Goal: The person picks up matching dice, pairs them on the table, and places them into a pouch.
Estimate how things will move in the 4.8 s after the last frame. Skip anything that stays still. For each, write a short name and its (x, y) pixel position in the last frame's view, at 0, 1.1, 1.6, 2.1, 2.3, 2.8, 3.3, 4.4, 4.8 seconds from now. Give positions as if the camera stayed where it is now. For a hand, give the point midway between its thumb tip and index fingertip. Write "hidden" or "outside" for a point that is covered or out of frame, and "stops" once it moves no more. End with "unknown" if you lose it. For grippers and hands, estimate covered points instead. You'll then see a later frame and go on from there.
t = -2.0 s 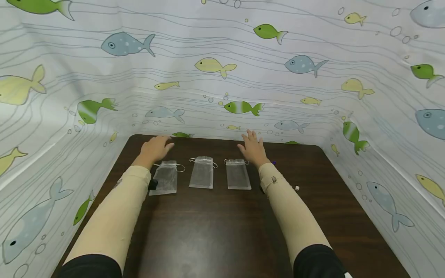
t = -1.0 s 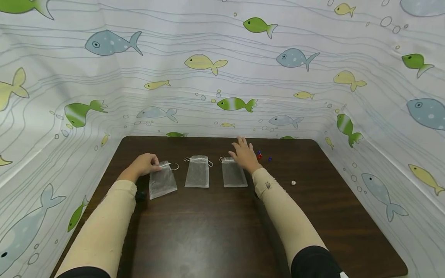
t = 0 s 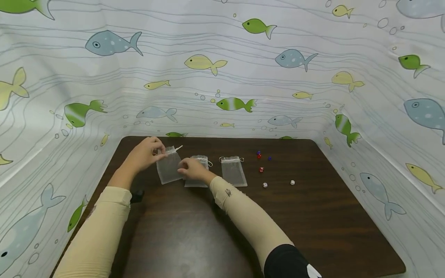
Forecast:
sheer white drawstring pouch: (169, 166) (171, 172) (167, 174) (165, 175) stops
left hand: (159, 156) (160, 171) (157, 181) (152, 177) (152, 176) (153, 178) (153, 179) stops
right hand: (173, 170) (176, 169) (176, 170) (189, 164) (199, 162) (234, 159) (253, 165) (255, 170) (251, 171)

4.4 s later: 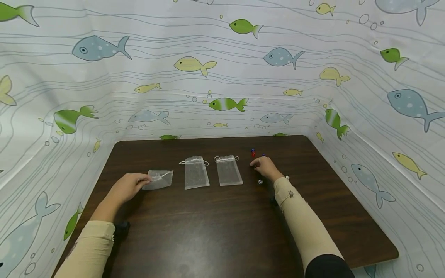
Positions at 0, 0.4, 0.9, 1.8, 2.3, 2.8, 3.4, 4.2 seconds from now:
red die: (254, 154) (254, 154) (254, 154) (254, 154) hidden hidden hidden (255, 167)
right hand: (250, 168) (246, 170) (247, 166) (250, 152) (251, 155) (251, 155) (252, 155) (251, 169)

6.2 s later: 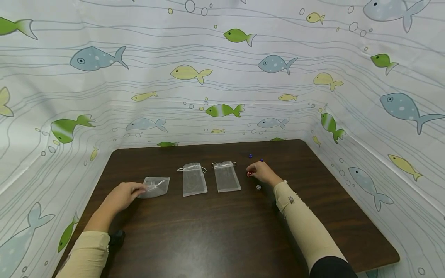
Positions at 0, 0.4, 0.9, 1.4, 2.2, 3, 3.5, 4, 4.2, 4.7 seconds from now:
right hand: (246, 174) (244, 172) (243, 175) (243, 175) (240, 170) (229, 164) (223, 162) (217, 160) (215, 161) (209, 162)

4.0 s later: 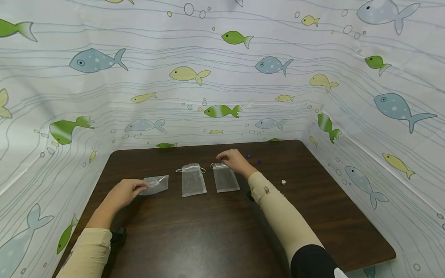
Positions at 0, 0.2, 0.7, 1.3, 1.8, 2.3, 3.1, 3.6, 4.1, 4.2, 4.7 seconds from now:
sheer white drawstring pouch: (155, 185) (155, 184) (156, 184) (158, 183) (159, 183) (160, 183) (162, 183) (164, 184) stops
left hand: (143, 190) (143, 190) (145, 188) (146, 187) (148, 186) (149, 185) (151, 187) (153, 186) stops
right hand: (215, 161) (213, 161) (207, 162) (202, 162) (196, 162) (188, 164) (179, 167) (173, 169) (162, 171) (160, 170) (156, 173)

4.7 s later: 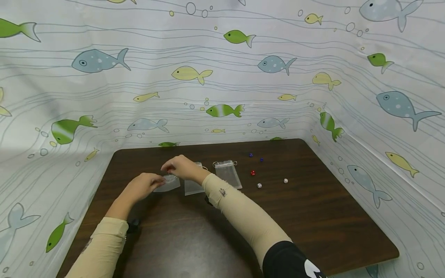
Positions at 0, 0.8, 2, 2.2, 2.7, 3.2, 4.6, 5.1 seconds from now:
right hand: (159, 172) (167, 170) (217, 162) (226, 162) (242, 168) (244, 172) (241, 170) (232, 165)

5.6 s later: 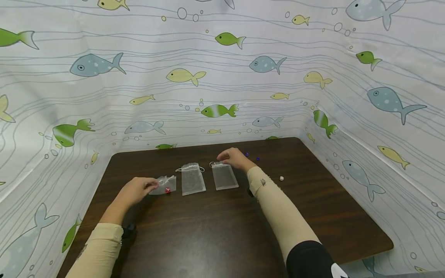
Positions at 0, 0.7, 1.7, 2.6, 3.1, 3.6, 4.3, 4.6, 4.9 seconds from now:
red die: (168, 190) (168, 189) (169, 190) (170, 189) (170, 189) (168, 188) (165, 197) (164, 200) (162, 202)
red die: hidden hidden hidden hidden (166, 190) (164, 189) (162, 197) (161, 200) (158, 202)
left hand: (152, 189) (153, 188) (154, 188) (156, 187) (155, 187) (153, 182) (148, 171) (144, 171) (141, 171)
right hand: (216, 162) (203, 162) (177, 170) (155, 174) (153, 173) (159, 179) (160, 175) stops

